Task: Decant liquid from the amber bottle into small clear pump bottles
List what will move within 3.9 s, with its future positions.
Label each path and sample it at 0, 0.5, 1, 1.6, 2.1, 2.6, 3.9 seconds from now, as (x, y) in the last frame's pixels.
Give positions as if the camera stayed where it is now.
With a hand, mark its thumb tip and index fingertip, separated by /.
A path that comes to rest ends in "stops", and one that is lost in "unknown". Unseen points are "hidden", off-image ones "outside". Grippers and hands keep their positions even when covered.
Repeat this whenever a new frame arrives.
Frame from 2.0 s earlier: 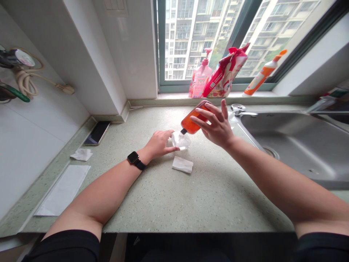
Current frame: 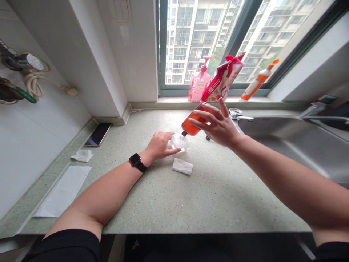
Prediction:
amber bottle: (195, 121) (195, 121) (195, 121) (192, 123) (189, 123) stops
right hand: (203, 124)/(187, 122) (203, 125)/(187, 123) (203, 124)/(186, 124) (200, 125)/(182, 125) (196, 126)/(177, 126) (194, 127)/(177, 126) (192, 127)/(179, 126)

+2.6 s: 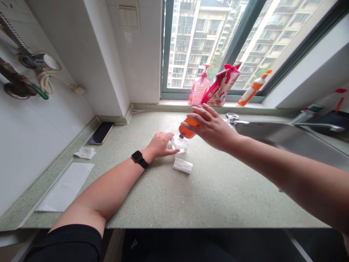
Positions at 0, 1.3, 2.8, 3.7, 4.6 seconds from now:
right hand: (196, 128)/(180, 127) (193, 128)/(181, 127) (190, 129)/(176, 127) (187, 126)/(178, 127) (187, 126)/(178, 128)

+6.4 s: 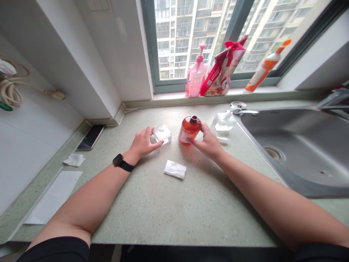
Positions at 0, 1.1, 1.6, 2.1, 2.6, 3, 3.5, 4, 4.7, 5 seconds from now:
small clear square bottle: (162, 135) (161, 134) (166, 140) (170, 144) (171, 146) stops
white pump head with dip tube: (222, 140) (221, 139) (231, 112) (176, 124) (167, 137) (166, 140) (163, 142) (163, 143) (164, 144) (167, 141)
left hand: (162, 142)/(156, 132) (163, 142)/(155, 132) (165, 147)/(160, 137) (168, 154)/(164, 140) stops
right hand: (187, 138)/(191, 124) (216, 143)/(221, 139) (224, 119)/(224, 112) (185, 120)/(187, 120) (177, 136)/(175, 132) (174, 141)/(167, 138) (169, 143)/(168, 132) (169, 129)/(171, 128) (165, 133)/(169, 132) (165, 143)/(164, 132)

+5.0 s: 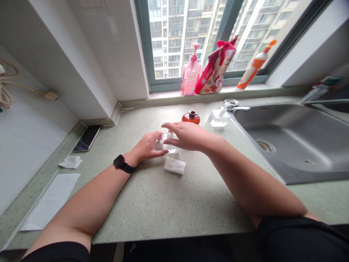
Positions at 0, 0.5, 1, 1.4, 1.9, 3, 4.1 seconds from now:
small clear square bottle: (170, 144) (171, 144) (169, 145) (166, 145) (168, 141) (227, 123) (225, 130)
white pump head with dip tube: (171, 134) (171, 135) (169, 136) (167, 136) (169, 131) (231, 112) hidden
left hand: (169, 152)/(165, 139) (169, 152)/(165, 140) (166, 152)/(166, 138) (167, 152)/(161, 138) (165, 152)/(161, 132) (163, 140)/(163, 136) (164, 143)/(164, 139)
right hand: (164, 140)/(163, 130) (172, 140)/(165, 139) (169, 142)/(166, 138) (164, 141)/(165, 137) (165, 138)/(167, 132) (226, 122)/(235, 121) (197, 120)/(200, 108)

